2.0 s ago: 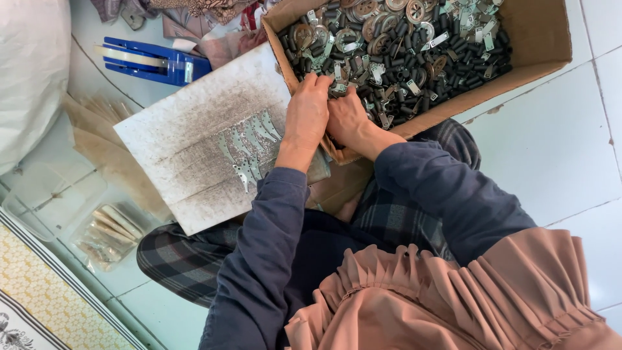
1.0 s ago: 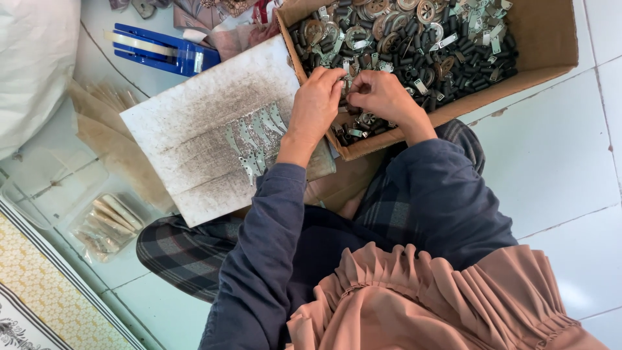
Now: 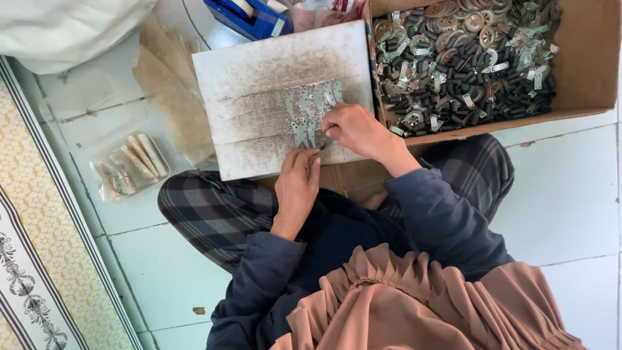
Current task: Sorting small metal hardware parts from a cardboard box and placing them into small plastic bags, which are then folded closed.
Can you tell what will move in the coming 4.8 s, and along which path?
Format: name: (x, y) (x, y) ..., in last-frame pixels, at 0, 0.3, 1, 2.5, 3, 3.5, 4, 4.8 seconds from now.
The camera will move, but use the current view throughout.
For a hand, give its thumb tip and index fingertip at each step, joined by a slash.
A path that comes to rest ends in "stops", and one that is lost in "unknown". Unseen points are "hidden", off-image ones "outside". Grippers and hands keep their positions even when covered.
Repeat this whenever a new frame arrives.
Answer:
flat silver metal plate: (322, 142) (313, 131) hidden hidden hidden hidden hidden hidden
flat silver metal plate: hidden hidden (407, 74) (351, 116) (333, 131) hidden hidden hidden
left hand: (315, 158)/(315, 151) (319, 156)/(317, 143) (380, 87)/(398, 74) (295, 124)/(305, 114) (332, 135)/(331, 127) (391, 74)/(398, 67) (379, 77)/(388, 73) (382, 73)/(391, 72)
right hand: (327, 132)/(326, 132) (321, 123)/(316, 119) (417, 76)/(414, 71) (367, 127)/(363, 122) (337, 138)/(340, 133) (396, 74)/(398, 60) (418, 80)/(425, 75) (404, 103)/(401, 99)

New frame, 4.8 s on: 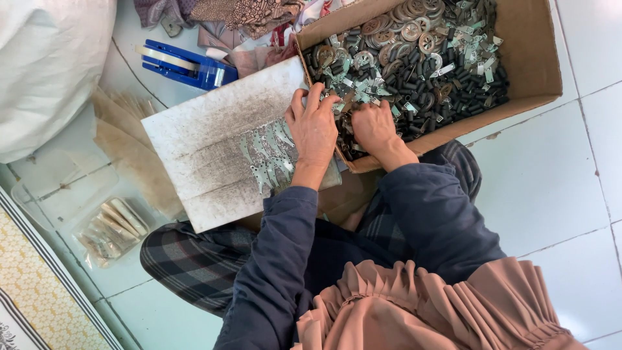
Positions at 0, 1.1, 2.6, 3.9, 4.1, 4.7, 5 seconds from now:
small clear plastic bag: (131, 154) (131, 154) (127, 164) (209, 211) (224, 195) (242, 192) (251, 189)
flat silver metal plate: hidden hidden hidden hidden (290, 129) (291, 141) (246, 169)
left hand: (326, 107)/(334, 104) (282, 203)/(289, 195) (134, 233)/(131, 223) (165, 233)/(163, 210) (183, 204)/(180, 181) (207, 185)/(206, 176) (214, 183)/(216, 176)
right hand: (360, 123)/(358, 118) (314, 166)/(304, 150) (175, 199)/(176, 198) (288, 143)/(283, 119) (292, 140)/(288, 116) (284, 146)/(292, 121) (239, 169)/(247, 154)

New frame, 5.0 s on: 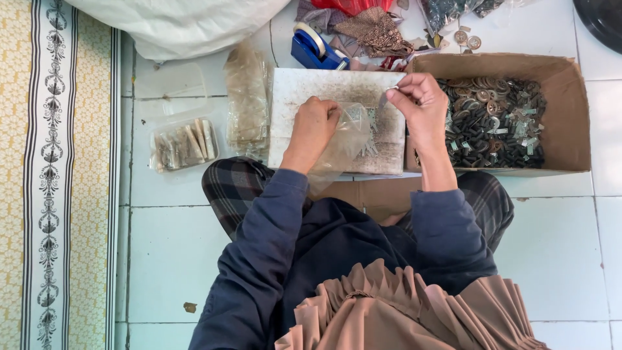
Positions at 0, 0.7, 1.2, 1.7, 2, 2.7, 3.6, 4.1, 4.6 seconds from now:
small clear plastic bag: (342, 141) (328, 135) (342, 110) (308, 101) (311, 97) (320, 103) (306, 88) (305, 84) (319, 102)
flat silver metal plate: (390, 93) (333, 114) hidden hidden hidden hidden hidden hidden hidden
flat silver metal plate: hidden hidden hidden (373, 118) (375, 118) (337, 67) hidden hidden hidden
flat silver metal plate: hidden hidden hidden hidden hidden hidden (367, 118) (367, 117) (367, 89)
left hand: (338, 111)/(338, 109) (323, 99)/(329, 102) (335, 98)/(346, 104) (283, 82)/(300, 70) (289, 88)/(306, 72) (299, 92)/(317, 74) (281, 91)/(299, 63) (275, 90)/(293, 59) (298, 94)/(313, 72)
right hand: (385, 92)/(398, 82) (341, 105)/(349, 86) (350, 88)/(358, 87) (371, 103)/(372, 96) (372, 122)/(376, 109) (338, 75)/(338, 69) (361, 127)/(371, 106) (361, 127)/(372, 109) (360, 97)/(368, 81)

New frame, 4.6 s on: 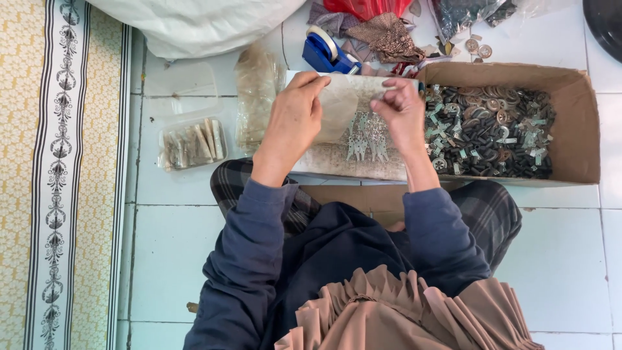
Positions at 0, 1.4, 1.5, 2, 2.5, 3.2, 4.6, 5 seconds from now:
small clear plastic bag: (335, 109) (320, 109) (321, 113) (320, 99) (313, 110) (321, 110) (334, 109) (323, 76)
flat silver metal plate: hidden (360, 119) (369, 101) (359, 70) hidden hidden hidden hidden
flat silver metal plate: hidden hidden hidden hidden hidden (351, 120) (333, 86) (319, 76)
left hand: (313, 99)/(328, 78) (298, 99)/(308, 80) (298, 101)/(308, 82) (296, 87)/(309, 61) (292, 100)/(302, 80) (300, 105)/(312, 83) (312, 97)/(329, 72) (300, 77)/(316, 47)
right hand: (373, 103)/(382, 87) (363, 116)/(373, 120) (366, 99)/(366, 102) (363, 71)/(359, 66) (348, 116)/(364, 117) (354, 121)/(357, 122) (334, 72)/(339, 54) (380, 138)/(385, 141)

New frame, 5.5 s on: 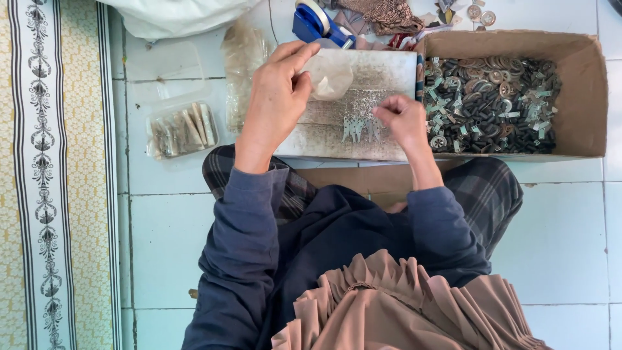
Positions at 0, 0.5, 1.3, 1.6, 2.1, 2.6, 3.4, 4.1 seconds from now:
small clear plastic bag: (328, 76) (317, 77) (333, 85) (340, 86) (328, 78) (335, 87) (320, 89) (340, 86)
flat silver metal plate: (376, 113) (367, 63) hidden hidden hidden hidden hidden hidden
flat silver metal plate: hidden (375, 130) (382, 103) (352, 59) hidden hidden hidden hidden
flat silver metal plate: hidden hidden (371, 132) (371, 132) (369, 129) (381, 73) hidden hidden
flat silver metal plate: hidden hidden hidden hidden (359, 131) (359, 131) (364, 129) (383, 66)
left hand: (303, 75)/(317, 45) (291, 71)/(302, 40) (308, 84)/(321, 56) (314, 84)/(328, 55) (302, 79)/(313, 47) (317, 92)/(328, 61) (300, 92)/(306, 61) (320, 94)/(330, 62)
right hand: (374, 110)/(377, 113) (365, 62)/(369, 60) (384, 103)/(379, 101) (358, 54)/(356, 44) (366, 130)/(376, 125) (379, 80)/(389, 79) (362, 125)/(375, 117) (380, 70)/(393, 66)

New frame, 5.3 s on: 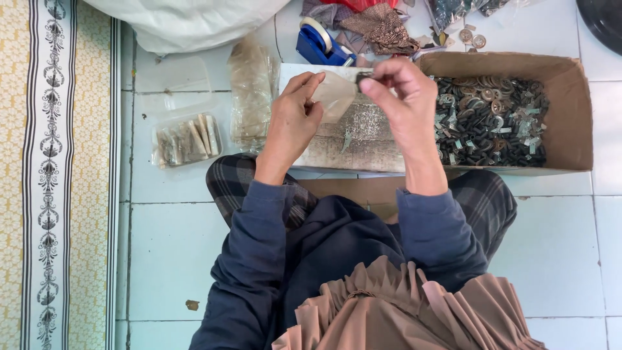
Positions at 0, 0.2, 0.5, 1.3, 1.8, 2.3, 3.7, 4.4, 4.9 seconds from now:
small clear plastic bag: (333, 95) (329, 95) (333, 56) (328, 97) (328, 97) (355, 75) (352, 148) (352, 139) (351, 134)
flat silver metal plate: (363, 80) (350, 71) hidden hidden hidden hidden hidden hidden hidden
flat silver metal plate: (347, 141) (347, 141) (346, 143) (324, 85) hidden hidden hidden hidden hidden
left hand: (315, 103)/(321, 74) (308, 101)/(314, 71) (315, 65)/(319, 27) (311, 104)/(316, 74) (311, 85)/(312, 50) (288, 98)/(291, 81) (340, 111)/(344, 100) (340, 118)/(342, 114) (341, 112)/(335, 107)
right hand: (363, 81)/(370, 82) (354, 78)/(357, 77) (340, 136)/(358, 143) (329, 88)/(336, 77) (345, 92)/(347, 85) (369, 57)/(377, 56) (371, 113)/(363, 99) (366, 117)/(357, 115) (362, 111)/(365, 104)

